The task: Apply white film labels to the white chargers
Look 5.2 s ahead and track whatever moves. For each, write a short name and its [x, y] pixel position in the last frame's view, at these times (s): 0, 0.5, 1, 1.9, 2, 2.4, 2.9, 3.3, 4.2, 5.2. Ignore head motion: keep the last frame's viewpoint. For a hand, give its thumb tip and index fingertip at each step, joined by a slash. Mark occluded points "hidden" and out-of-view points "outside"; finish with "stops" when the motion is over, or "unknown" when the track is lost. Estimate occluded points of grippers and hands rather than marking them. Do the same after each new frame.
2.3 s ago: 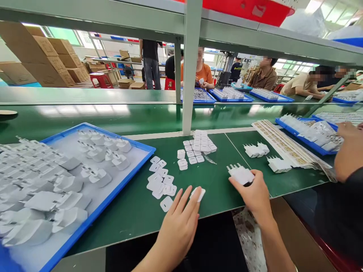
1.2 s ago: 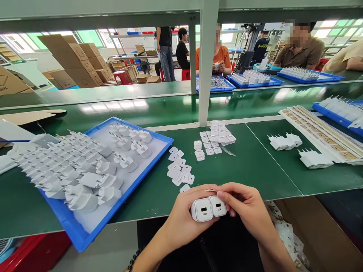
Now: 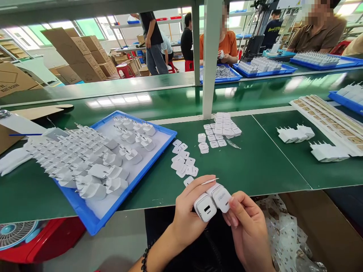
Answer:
pair of white chargers: [212, 202] [212, 203] [212, 204] [211, 201] [211, 200] [211, 201] [211, 210] [211, 212] [210, 207] [211, 210]
white film label: [223, 200] [221, 197] [220, 198] [219, 195] [219, 195] [220, 197] [221, 208] [221, 210] [219, 206] [220, 209]
white film label: [210, 181] [211, 181] [211, 184] [211, 181] [212, 181] [213, 183] [217, 190] [217, 192] [217, 189] [217, 193]
left hand: [214, 201]/[218, 186] [213, 199]/[217, 186] [214, 201]/[218, 189] [219, 201]/[220, 186] [222, 203]/[221, 186] [227, 212]/[222, 187] [229, 225]/[227, 197] [230, 227]/[227, 200] [229, 226]/[224, 197] [230, 232]/[225, 200]
right hand: [232, 196]/[233, 215] [229, 194]/[232, 214] [225, 194]/[229, 212] [223, 193]/[230, 210] [223, 192]/[230, 209] [222, 194]/[235, 213] [226, 198]/[234, 217] [226, 201]/[234, 222] [228, 212]/[228, 195] [231, 213]/[224, 199]

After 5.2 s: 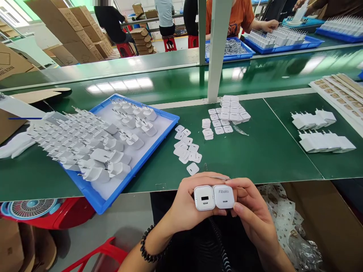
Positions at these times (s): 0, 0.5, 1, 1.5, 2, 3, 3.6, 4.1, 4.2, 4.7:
pair of white chargers: [214, 197] [217, 203] [214, 186] [216, 189] [215, 192] [216, 193] [215, 186] [214, 185] stops
white film label: [224, 196] [228, 202] [222, 182] [223, 181] [222, 183] [223, 185] [223, 180] [221, 179] stops
white film label: [221, 180] [224, 182] [234, 190] [217, 198] [216, 199] [214, 200] [213, 192] [212, 190] stops
left hand: [233, 218]/[230, 188] [235, 224]/[235, 193] [219, 187]/[222, 174] [224, 190]/[224, 176] [220, 191]/[224, 182] [220, 191]/[227, 185] [221, 186]/[226, 177] [220, 185]/[225, 176] [219, 184]/[224, 175] [217, 183]/[222, 174]
right hand: [236, 201]/[229, 187] [228, 182]/[223, 182] [232, 192]/[234, 180] [218, 197]/[223, 208] [215, 196]/[224, 208] [212, 198]/[225, 211] [213, 190]/[224, 203] [213, 188]/[225, 203] [212, 187]/[225, 202] [210, 187]/[221, 199]

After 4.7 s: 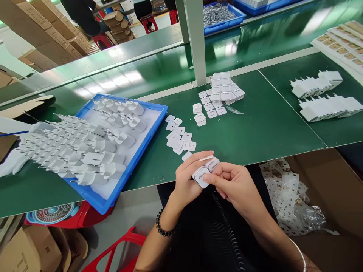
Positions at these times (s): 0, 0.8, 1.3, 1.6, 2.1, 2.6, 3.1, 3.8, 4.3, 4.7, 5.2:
pair of white chargers: [206, 172] [206, 171] [212, 172] [212, 176] [210, 177] [200, 200] hidden hidden hidden hidden hidden
pair of white chargers: [313, 110] [313, 110] [313, 110] [313, 110] [313, 110] hidden hidden [325, 103] [267, 126] [211, 172] [189, 188]
white film label: [213, 165] [213, 165] [221, 169] [220, 172] [218, 173] [207, 198] hidden hidden hidden hidden hidden
white film label: [202, 178] [201, 175] [204, 176] [204, 180] [203, 181] [192, 208] hidden hidden hidden hidden hidden
white film label: hidden hidden hidden hidden hidden hidden hidden hidden [227, 127] [213, 150] [192, 164]
left hand: [212, 170]/[215, 160] [211, 168]/[216, 160] [222, 171]/[223, 160] [228, 181]/[221, 163] [227, 183]/[218, 163] [207, 204]/[207, 190] [149, 114]/[151, 116] [163, 92]/[166, 98] [227, 152]/[229, 130] [215, 169]/[222, 152] [207, 185]/[203, 168]
right hand: [202, 176]/[216, 186] [203, 174]/[229, 187] [206, 171]/[218, 152] [199, 180]/[217, 155] [192, 189]/[213, 155] [199, 194]/[203, 173] [206, 178]/[200, 174] [296, 111]/[336, 101] [252, 135]/[275, 127] [208, 171]/[221, 167] [193, 141]/[187, 140]

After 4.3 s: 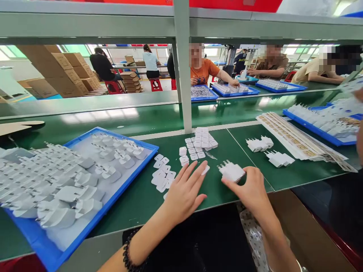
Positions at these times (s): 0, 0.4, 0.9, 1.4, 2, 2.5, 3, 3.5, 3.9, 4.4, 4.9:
pair of white chargers: [232, 172] [190, 207] [171, 223] [163, 237] [161, 222] [163, 231] [167, 232] [166, 240] stops
white film label: hidden hidden hidden [171, 177] [189, 177] [185, 228] [184, 224] [183, 226] [184, 228] [181, 226] [180, 226]
white film label: [205, 170] [195, 189] [176, 201] [168, 210] [164, 202] [168, 205] [168, 211] [165, 222] stops
left hand: [205, 192]/[207, 172] [195, 207]/[200, 191] [187, 225]/[185, 205] [178, 234]/[177, 213] [178, 223]/[174, 203] [178, 226]/[176, 205] [176, 227]/[176, 209] [171, 233]/[170, 216] [171, 235]/[171, 218] [171, 233]/[171, 218] [172, 231]/[173, 217]
right hand: [226, 178]/[241, 173] [188, 209]/[199, 205] [179, 180]/[175, 179] [171, 180]/[173, 177] [184, 183]/[189, 183] [183, 215]/[192, 235] [189, 209]/[191, 236] [187, 210]/[192, 239] [187, 212]/[191, 240] stops

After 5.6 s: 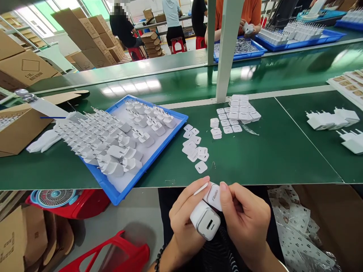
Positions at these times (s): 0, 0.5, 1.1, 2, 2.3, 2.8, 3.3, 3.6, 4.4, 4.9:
pair of white chargers: [209, 211] [209, 211] [208, 209] [210, 211] [207, 212] [213, 207] [215, 200] [215, 201] [209, 192] [208, 192]
white film label: [216, 196] [216, 197] [214, 195] [219, 197] [218, 201] [222, 197] [224, 194] [224, 195] [215, 181] [215, 181]
white film label: [201, 189] [202, 189] [201, 187] [204, 186] [203, 186] [209, 183] [212, 180] [224, 172] [213, 202] [213, 202]
left hand: [210, 201]/[210, 187] [212, 201]/[212, 187] [211, 200]/[212, 186] [222, 205]/[216, 187] [232, 216]/[217, 187] [237, 215]/[224, 185] [236, 213]/[225, 184] [231, 209]/[223, 184] [214, 189]/[214, 173] [213, 189]/[213, 174]
right hand: [223, 187]/[229, 214] [224, 186]/[233, 214] [223, 185]/[232, 214] [224, 185]/[231, 203] [234, 182]/[221, 191] [224, 189]/[225, 194] [219, 181]/[217, 175] [224, 168]/[220, 173] [213, 201]/[224, 200] [215, 199]/[223, 200]

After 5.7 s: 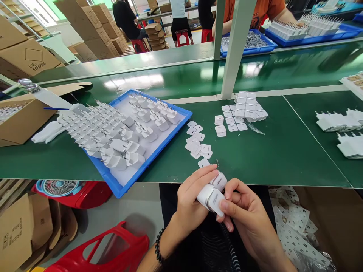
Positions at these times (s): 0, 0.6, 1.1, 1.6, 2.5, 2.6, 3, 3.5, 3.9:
pair of white chargers: [212, 192] [214, 195] [215, 193] [214, 190] [218, 193] [220, 195] [222, 202] [226, 213] [228, 212]
white film label: [220, 181] [221, 184] [222, 183] [222, 180] [227, 188] [229, 189] [232, 198] [239, 209] [242, 207]
white film label: [217, 202] [219, 204] [217, 199] [215, 196] [212, 198] [214, 200] [215, 207] [218, 218] [223, 217]
left hand: [219, 190]/[220, 174] [219, 192]/[221, 176] [217, 190]/[221, 177] [216, 187]/[221, 174] [229, 193]/[227, 178] [229, 193]/[229, 181] [234, 202]/[233, 190] [235, 209]/[240, 201] [237, 208]/[242, 199]
right hand: [219, 199]/[228, 203] [219, 201]/[228, 209] [216, 197]/[227, 207] [215, 194]/[226, 204] [216, 191]/[221, 166] [217, 191]/[220, 173] [225, 201]/[223, 182] [225, 206]/[228, 196] [227, 204]/[231, 194]

